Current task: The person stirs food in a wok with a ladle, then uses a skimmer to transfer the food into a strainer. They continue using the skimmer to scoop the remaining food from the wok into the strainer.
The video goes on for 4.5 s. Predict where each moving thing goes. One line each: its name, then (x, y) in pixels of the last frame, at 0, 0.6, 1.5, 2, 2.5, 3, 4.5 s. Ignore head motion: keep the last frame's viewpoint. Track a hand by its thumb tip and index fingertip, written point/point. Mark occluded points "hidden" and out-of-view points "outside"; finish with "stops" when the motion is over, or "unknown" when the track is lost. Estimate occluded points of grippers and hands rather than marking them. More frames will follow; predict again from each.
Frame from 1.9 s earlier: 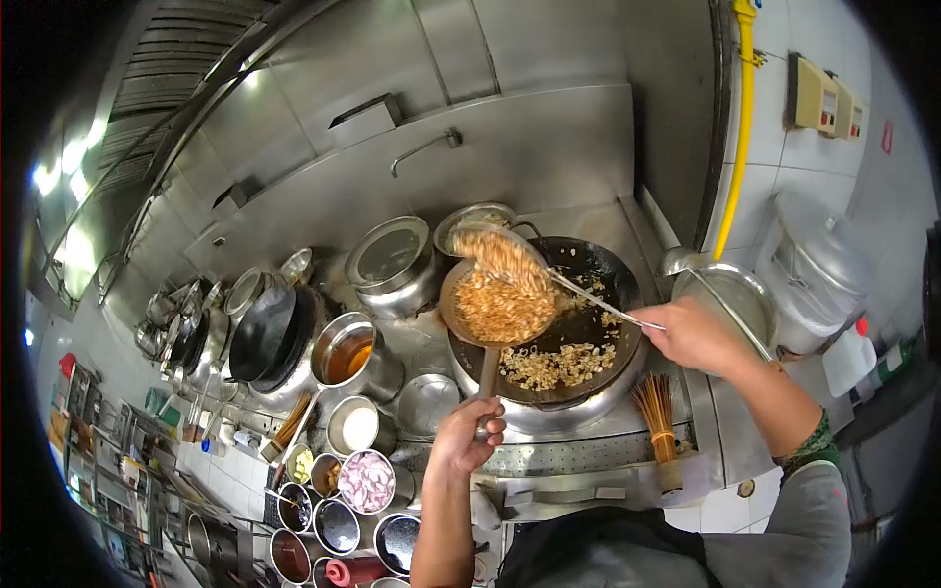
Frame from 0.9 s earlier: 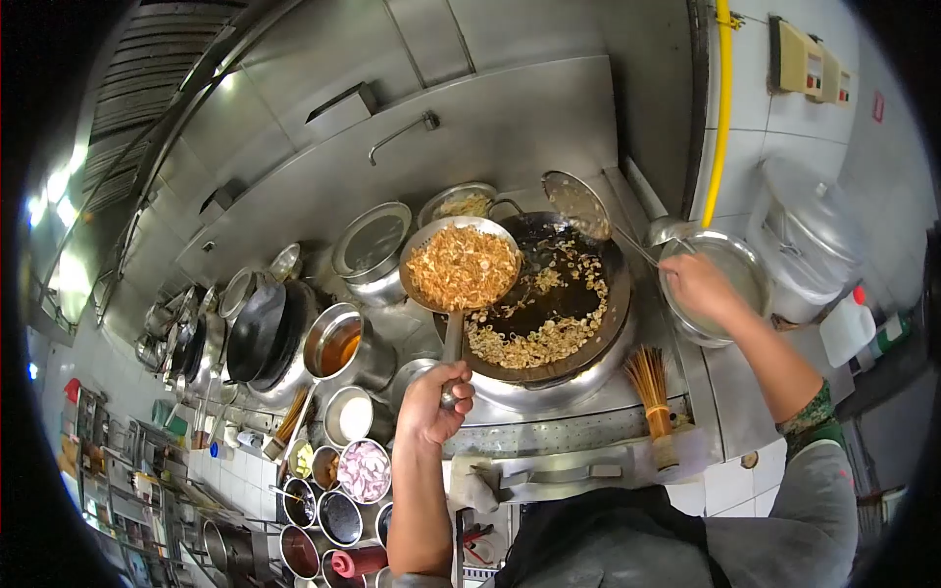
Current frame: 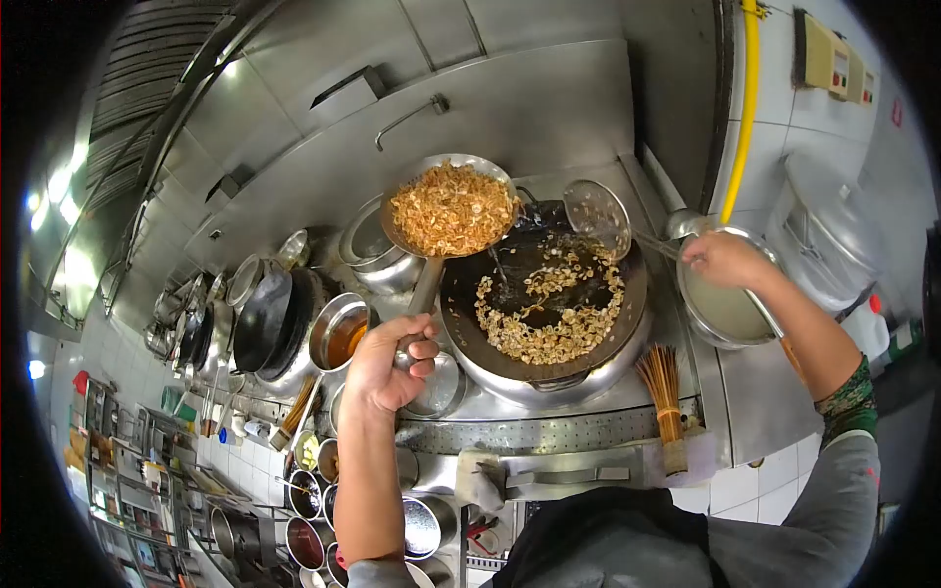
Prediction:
large perforated steel strainer: (448, 210) (446, 197) (442, 228) (447, 234) (449, 275) (473, 240) (480, 238)
wire mesh skimmer: (597, 219) (505, 245) (606, 259) (536, 315) (554, 183) (476, 167) (526, 305)
left hand: (419, 316)/(430, 313) (415, 307)/(423, 304) (410, 341)/(424, 333) (413, 356)/(422, 348) (433, 391)/(432, 388) (451, 360)/(460, 354) (437, 351)/(453, 341)
right hand: (693, 265)/(686, 261) (585, 309)/(576, 308) (721, 289)/(710, 285) (651, 377)/(640, 378) (698, 264)/(686, 257) (684, 242)/(658, 227) (608, 375)/(597, 370)

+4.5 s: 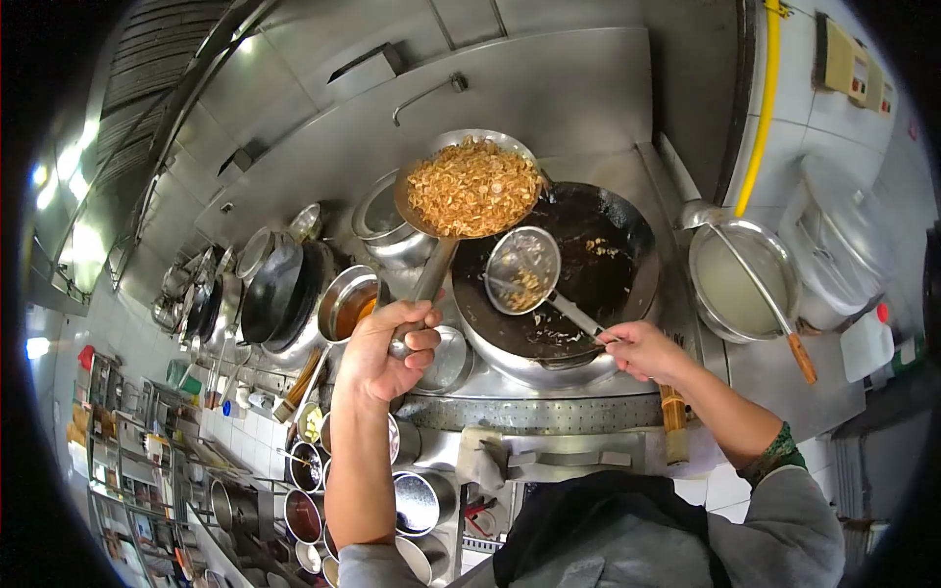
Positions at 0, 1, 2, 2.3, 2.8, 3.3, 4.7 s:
wire mesh skimmer: (523, 270) (566, 213) (499, 250) (521, 266) (539, 236) (614, 245) (578, 243)
right hand: (607, 349)/(595, 344) (652, 300)/(646, 298) (592, 319)/(582, 317) (605, 339)/(595, 338) (651, 309)/(642, 307) (719, 302)/(712, 302) (676, 305)/(671, 304)

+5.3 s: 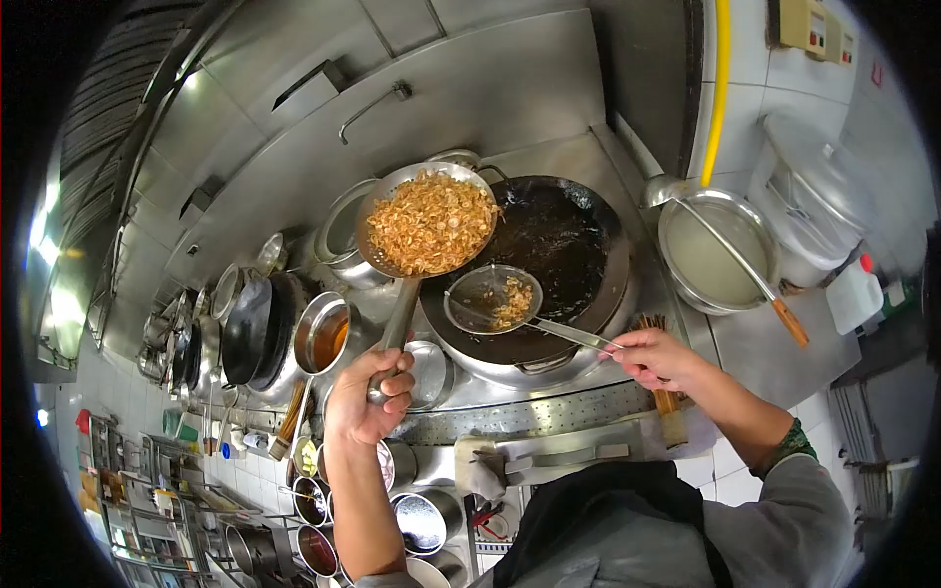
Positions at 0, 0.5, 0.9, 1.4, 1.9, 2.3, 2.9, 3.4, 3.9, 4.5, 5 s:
large perforated steel strainer: (428, 222) (428, 221) (431, 220) (428, 221) (425, 223) (423, 227) (408, 216) (413, 232) (430, 227) (422, 228) (431, 229)
wire mesh skimmer: (494, 300) (557, 254) (593, 190) (580, 266) (553, 275) (552, 202) (520, 260) (416, 104) (410, 161) (577, 197) (510, 261)
left hand: (388, 350)/(404, 336) (384, 348)/(404, 339) (388, 356)/(403, 339) (386, 357)/(398, 342) (392, 370)/(401, 357) (396, 368)/(401, 360) (377, 357)/(388, 345) (394, 362)/(400, 362) (411, 359)/(426, 345) (394, 356)/(415, 343) (396, 363)/(415, 349)
right hand: (616, 356)/(605, 357) (663, 321)/(654, 319) (708, 247)/(697, 236) (720, 308)/(709, 307) (705, 322)/(698, 322) (693, 286)/(682, 283) (643, 320)/(633, 320) (666, 145)/(635, 127) (639, 193)/(607, 176) (673, 260)/(665, 254) (596, 317)/(587, 314)

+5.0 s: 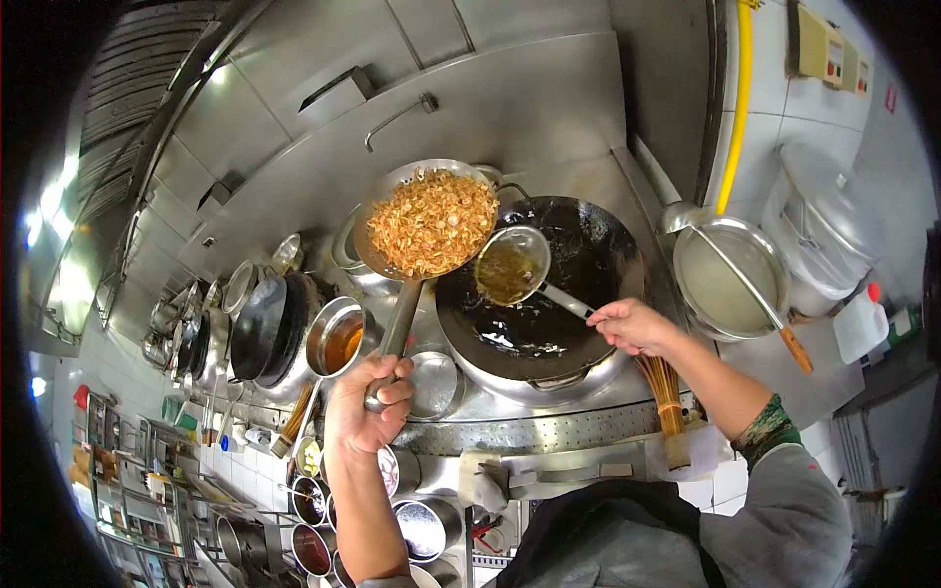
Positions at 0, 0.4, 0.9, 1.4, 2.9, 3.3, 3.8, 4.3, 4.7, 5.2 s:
large perforated steel strainer: (428, 222) (427, 225) (430, 233) (425, 238) (382, 352) (402, 373) (409, 378) stops
wire mesh skimmer: (513, 266) (522, 211) (569, 240) (509, 214) (536, 249) (465, 258) (547, 193) (524, 298) (457, 233) (416, 192)
left hand: (381, 356)/(404, 344) (379, 357)/(398, 351) (379, 356)/(399, 340) (380, 359)/(403, 344) (372, 470)/(381, 453) (400, 472)/(408, 461) (418, 466)/(422, 468) (403, 470)/(379, 453) (394, 479)/(378, 463) (388, 502)/(374, 486)
right hand: (599, 328)/(590, 325) (626, 288)/(616, 286) (672, 292)/(664, 291) (611, 272)/(601, 271) (642, 303)/(629, 300) (573, 312)/(561, 312) (677, 256)/(666, 251) (655, 348)/(647, 345) (565, 302)/(555, 300) (472, 204)/(479, 206)

